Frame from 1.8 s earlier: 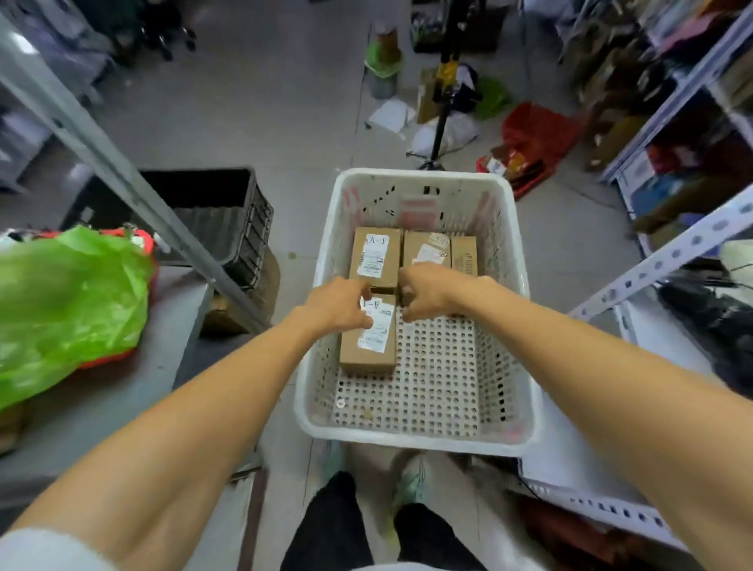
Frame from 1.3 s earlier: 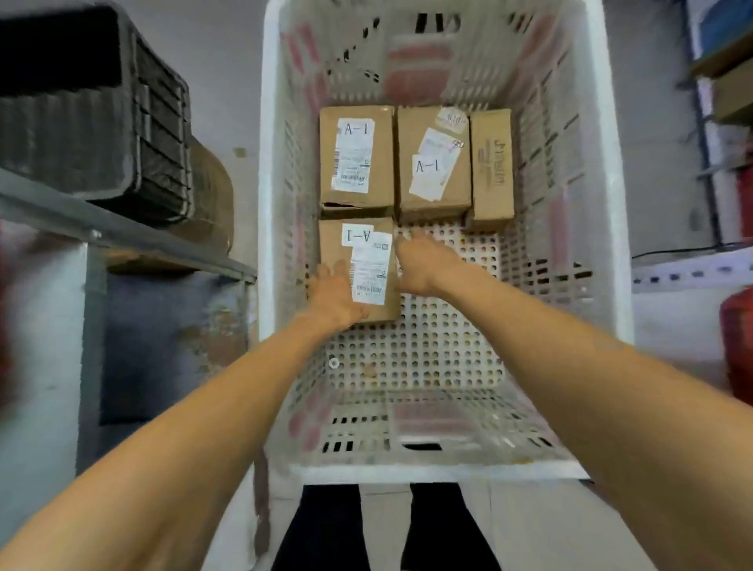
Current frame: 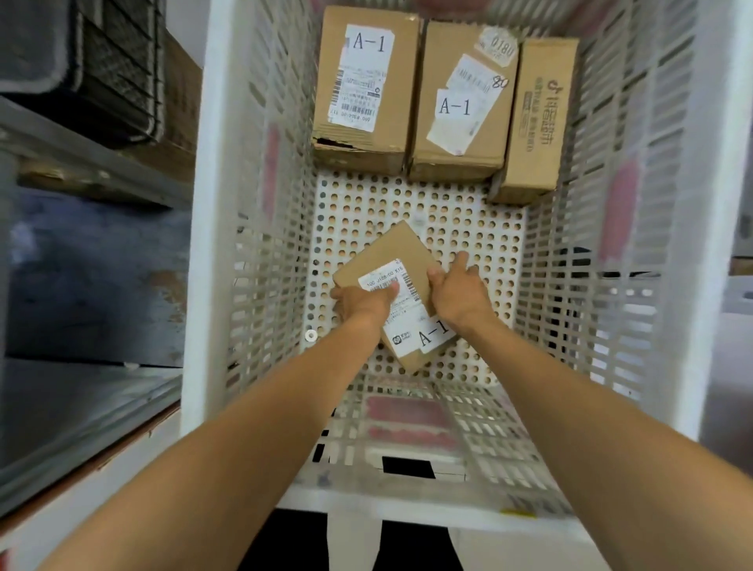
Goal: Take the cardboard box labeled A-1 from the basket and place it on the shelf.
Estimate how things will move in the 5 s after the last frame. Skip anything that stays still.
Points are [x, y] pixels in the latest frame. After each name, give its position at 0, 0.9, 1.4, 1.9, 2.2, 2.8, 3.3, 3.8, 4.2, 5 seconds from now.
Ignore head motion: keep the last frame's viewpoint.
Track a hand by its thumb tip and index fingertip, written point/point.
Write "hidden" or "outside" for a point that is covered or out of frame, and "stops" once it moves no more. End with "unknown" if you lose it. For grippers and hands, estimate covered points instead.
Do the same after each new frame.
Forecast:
cardboard box labeled A-1 with straight shipping label: [397, 295] [440, 236] hidden hidden hidden hidden hidden hidden hidden hidden
left hand: [398, 283]/[341, 289] [435, 295]/[365, 185] unknown
right hand: [431, 266]/[456, 262] [433, 292]/[502, 197] unknown

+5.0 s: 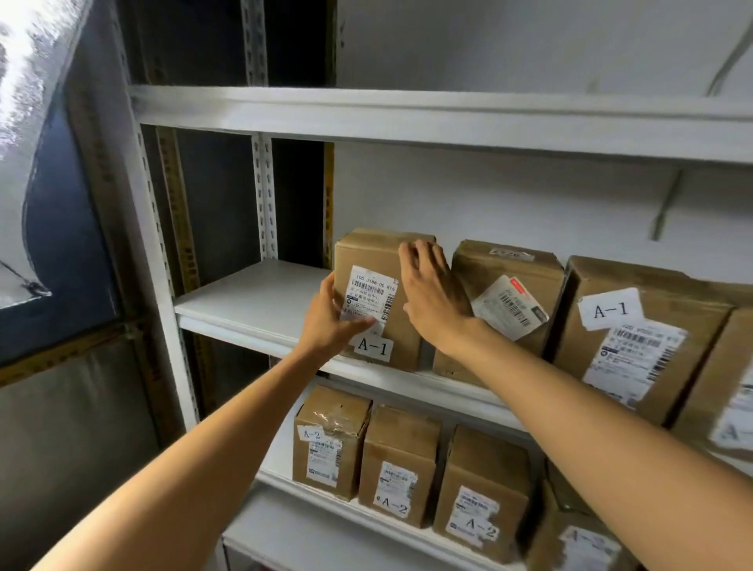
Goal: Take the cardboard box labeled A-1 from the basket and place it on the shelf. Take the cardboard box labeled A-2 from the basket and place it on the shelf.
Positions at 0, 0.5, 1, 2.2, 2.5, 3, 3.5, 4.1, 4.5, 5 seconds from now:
cardboard box labeled A-1 with straight shipping label: [380, 298] [385, 297] [404, 303] stops
left hand: [372, 322]/[349, 276] [373, 317]/[345, 275] [198, 373]/[191, 341] unknown
right hand: [413, 302]/[408, 247] [403, 306]/[394, 259] [234, 385]/[234, 355] unknown

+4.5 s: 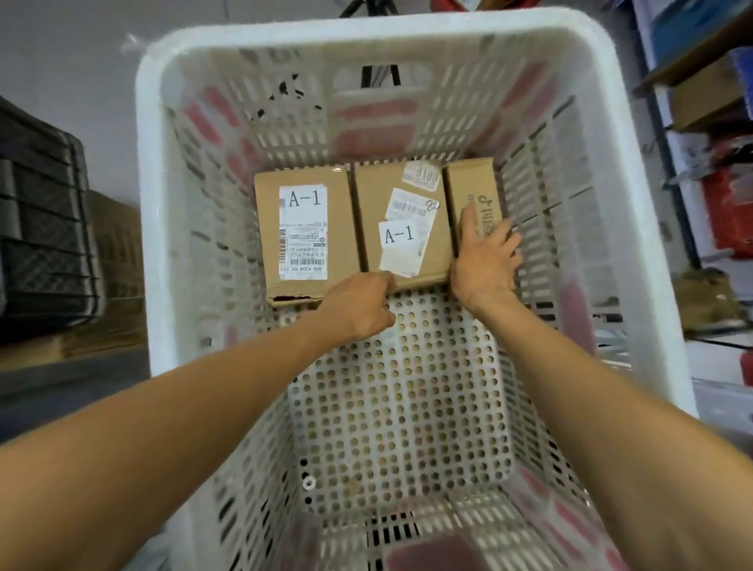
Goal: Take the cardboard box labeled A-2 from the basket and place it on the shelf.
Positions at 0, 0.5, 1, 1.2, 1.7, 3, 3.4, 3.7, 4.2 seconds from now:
narrow cardboard box labeled A-2: [476, 212] [499, 190] outside hidden hidden hidden hidden hidden hidden
left hand: [390, 312]/[393, 289] [416, 280]/[415, 243] unknown
right hand: [467, 251]/[474, 203] [511, 249]/[572, 139] unknown

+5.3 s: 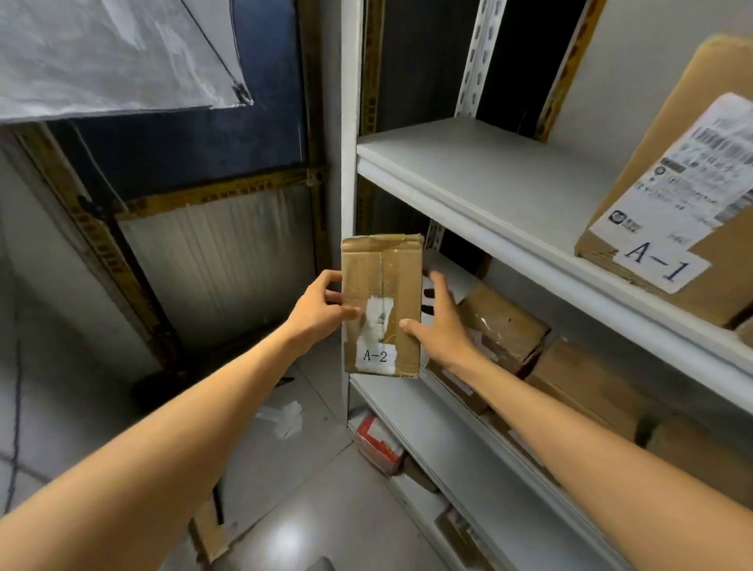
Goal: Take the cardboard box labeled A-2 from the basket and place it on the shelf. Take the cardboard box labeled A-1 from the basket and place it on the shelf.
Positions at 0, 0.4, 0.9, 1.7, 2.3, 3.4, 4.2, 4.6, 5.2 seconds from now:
narrow cardboard box labeled A-2: [382, 306] [388, 286] [415, 283] [410, 296] [442, 296] hidden hidden hidden hidden
left hand: [362, 311]/[353, 280] [370, 306]/[369, 275] [389, 295]/[401, 264] [375, 287]/[375, 267] [290, 346]/[282, 312] unknown
right hand: [400, 318]/[420, 270] [403, 292]/[409, 252] [422, 284]/[433, 252] [409, 287]/[434, 247] [324, 354]/[330, 314] unknown

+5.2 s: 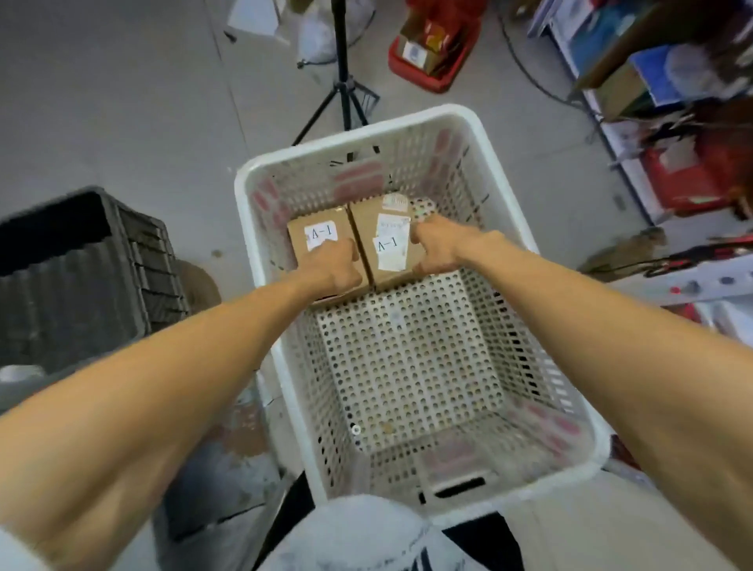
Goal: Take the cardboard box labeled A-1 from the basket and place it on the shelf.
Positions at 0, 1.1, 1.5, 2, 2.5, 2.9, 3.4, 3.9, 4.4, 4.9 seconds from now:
cardboard box labeled A-1 with handwritten 80: [388, 240] [413, 270] [423, 296] [423, 292] [530, 451] hidden hidden hidden hidden hidden
left hand: [353, 278]/[355, 256] [405, 285]/[381, 265] [419, 325]/[384, 280] [419, 334]/[365, 272] [498, 530]/[397, 417] unknown
right hand: [411, 273]/[412, 245] [420, 289]/[442, 242] [423, 323]/[449, 274] [433, 337]/[457, 256] [534, 524]/[672, 365] unknown

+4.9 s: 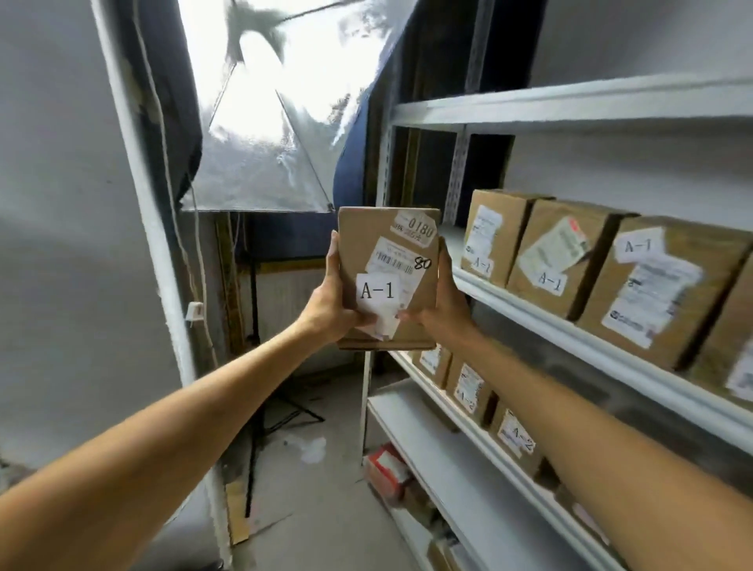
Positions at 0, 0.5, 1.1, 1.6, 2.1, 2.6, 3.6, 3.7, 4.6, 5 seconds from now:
cardboard box labeled A-1 with handwritten 80: [388, 278] [413, 234] [408, 202] [427, 203] [437, 209] [449, 199] hidden hidden hidden hidden
left hand: [369, 320]/[332, 230] [397, 267]/[382, 202] [403, 227]/[393, 186] [423, 228]/[425, 198] [436, 233]/[441, 209] [393, 222]/[393, 212] [47, 466]/[24, 449] outside unknown
right hand: [395, 314]/[440, 238] [420, 269]/[458, 216] [419, 229]/[449, 196] [439, 212]/[465, 175] [445, 192]/[450, 173] [390, 210]/[388, 192] [95, 421]/[58, 393] [3, 517]/outside unknown

